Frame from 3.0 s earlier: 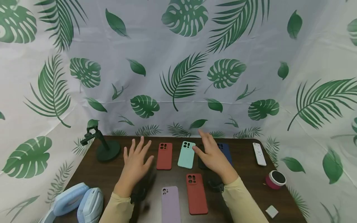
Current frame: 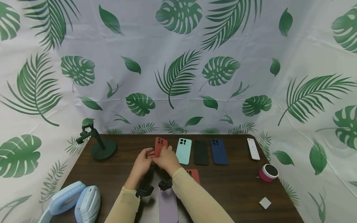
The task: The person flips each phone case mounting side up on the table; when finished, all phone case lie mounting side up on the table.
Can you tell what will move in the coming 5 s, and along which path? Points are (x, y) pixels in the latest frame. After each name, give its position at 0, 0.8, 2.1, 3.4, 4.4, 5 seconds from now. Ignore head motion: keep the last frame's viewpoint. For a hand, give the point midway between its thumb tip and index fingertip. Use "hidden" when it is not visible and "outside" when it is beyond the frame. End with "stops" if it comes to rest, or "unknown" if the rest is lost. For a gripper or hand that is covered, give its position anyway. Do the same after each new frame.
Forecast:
left hand: (155, 154) (161, 161) (159, 162) (173, 158) (178, 158) (179, 158)
right hand: (160, 154) (163, 152) (163, 157) (182, 149) stops

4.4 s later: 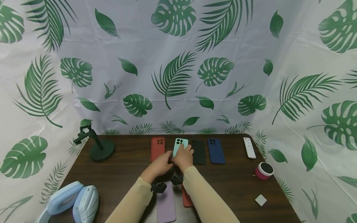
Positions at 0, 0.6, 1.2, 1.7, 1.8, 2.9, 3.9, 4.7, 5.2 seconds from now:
left hand: (175, 157) (176, 157) (177, 157) (178, 158) (178, 158) (179, 159) (182, 160) (193, 157) (195, 159)
right hand: (178, 151) (179, 150) (182, 148) (186, 148) (186, 148) (185, 153) (184, 153) (196, 150) (197, 154)

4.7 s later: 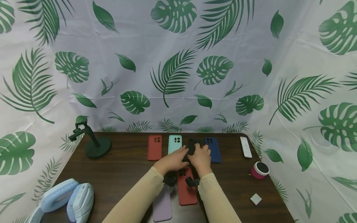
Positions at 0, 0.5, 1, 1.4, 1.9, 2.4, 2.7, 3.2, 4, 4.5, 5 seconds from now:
black phone case: (194, 149) (194, 150) (194, 150) (194, 150) (195, 148) (198, 147) (199, 147) (201, 146) (195, 147) stops
left hand: (191, 156) (193, 158) (193, 159) (194, 159) (195, 157) (197, 155) (197, 154) (199, 158) (197, 161) (197, 162) (200, 160)
right hand: (193, 149) (194, 152) (195, 153) (195, 153) (195, 153) (197, 150) (199, 149) (203, 148) (203, 149) (200, 152) (201, 152)

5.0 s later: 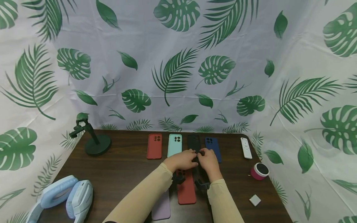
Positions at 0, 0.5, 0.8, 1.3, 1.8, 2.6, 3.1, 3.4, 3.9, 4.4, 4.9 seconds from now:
navy blue phone case: (213, 149) (213, 149) (212, 149) (212, 149) (212, 149) (215, 148) (220, 146) (222, 146) (220, 148) stops
left hand: (200, 160) (206, 158) (208, 157) (213, 159) (214, 157) (217, 154) (219, 153) (222, 159) (222, 162) stops
right hand: (201, 151) (207, 149) (211, 151) (214, 155) (214, 155) (217, 154) (223, 152) (229, 153) (230, 155) (228, 157) (228, 154)

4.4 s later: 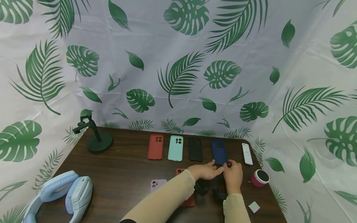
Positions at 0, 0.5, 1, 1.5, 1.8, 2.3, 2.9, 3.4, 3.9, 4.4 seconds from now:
lavender phone case: (157, 185) (157, 185) (157, 185) (157, 185) (157, 185) (157, 185) (157, 198) (156, 198) (158, 194) (162, 189)
left hand: (222, 168) (222, 166) (216, 163) (196, 163) (179, 167) (160, 178) (159, 182) (158, 182) (161, 179) (165, 176)
right hand: (229, 162) (229, 159) (217, 157) (194, 161) (177, 167) (160, 186) (152, 196) (155, 196) (158, 193) (163, 189)

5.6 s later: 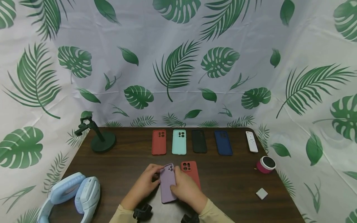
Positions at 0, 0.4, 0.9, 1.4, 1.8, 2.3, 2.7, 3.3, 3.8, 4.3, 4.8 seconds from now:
red phone case: (191, 178) (191, 178) (191, 178) (191, 178) (189, 180) (189, 179) (189, 179) (189, 177) (190, 175) (197, 170) (195, 174)
left hand: (164, 174) (162, 172) (166, 172) (172, 169) (182, 163) (184, 165) (185, 166) (186, 167) (186, 166) (192, 164) (193, 170)
right hand: (174, 179) (173, 180) (172, 179) (179, 179) (184, 181) (185, 179) (185, 181) (186, 180) (189, 177) (198, 172) (202, 170)

